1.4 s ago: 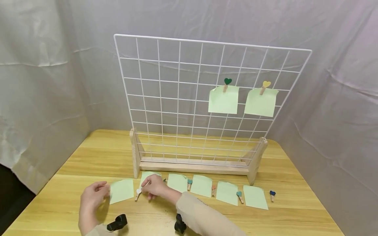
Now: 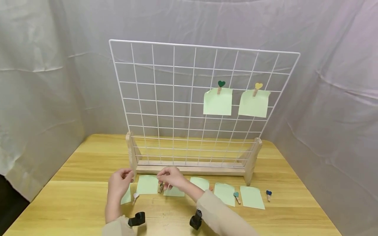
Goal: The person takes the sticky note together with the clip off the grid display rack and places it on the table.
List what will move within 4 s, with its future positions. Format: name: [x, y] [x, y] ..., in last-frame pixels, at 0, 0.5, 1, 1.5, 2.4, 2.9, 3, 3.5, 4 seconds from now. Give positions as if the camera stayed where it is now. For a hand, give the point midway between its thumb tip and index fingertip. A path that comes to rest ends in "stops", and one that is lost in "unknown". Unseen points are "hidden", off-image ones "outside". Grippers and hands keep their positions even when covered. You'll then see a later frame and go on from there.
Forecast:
left hand: [134, 171] [146, 168] [154, 163] [163, 155] [176, 141] [186, 132] [188, 130] [195, 122] [200, 113]
right hand: [158, 177] [167, 170] [176, 160] [183, 152] [196, 136] [203, 126] [204, 125] [210, 114] [215, 106]

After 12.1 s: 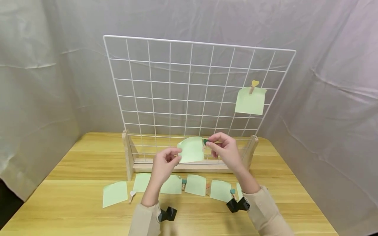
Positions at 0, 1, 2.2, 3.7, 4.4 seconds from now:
light green sticky note: [191, 150] [182, 171] [173, 190] [163, 209] [164, 209]
dark green heart clip: [205, 144] [203, 161] [191, 183] [184, 206] [185, 206]
left hand: [183, 155] [171, 173] [163, 191] [155, 209] [154, 210]
right hand: [208, 143] [205, 160] [193, 180] [186, 201] [187, 202]

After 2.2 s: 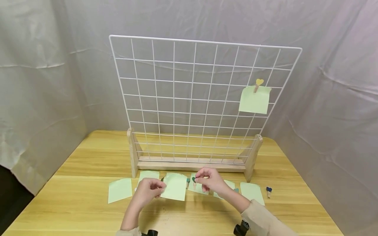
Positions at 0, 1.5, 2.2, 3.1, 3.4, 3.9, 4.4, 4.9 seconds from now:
light green sticky note: [175, 187] [165, 207] [166, 206] [169, 208] stops
dark green heart clip: [194, 181] [187, 204] stops
left hand: [167, 188] [158, 206] [158, 207] [162, 195] [167, 191] [178, 187] [183, 178] [190, 173]
right hand: [196, 179] [189, 200] [190, 200] [193, 195] [195, 190] [200, 185] [206, 176] [214, 167]

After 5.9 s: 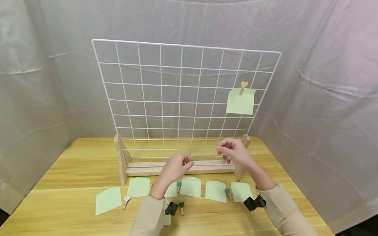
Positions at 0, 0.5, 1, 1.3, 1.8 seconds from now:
left hand: [195, 162] [198, 154] [204, 147] [208, 144] [216, 128]
right hand: [218, 149] [228, 134] [236, 121] [239, 114] [243, 98]

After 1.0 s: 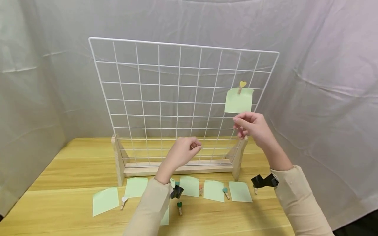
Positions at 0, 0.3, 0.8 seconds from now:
left hand: [203, 147] [206, 144] [214, 128]
right hand: [234, 121] [237, 114] [242, 98]

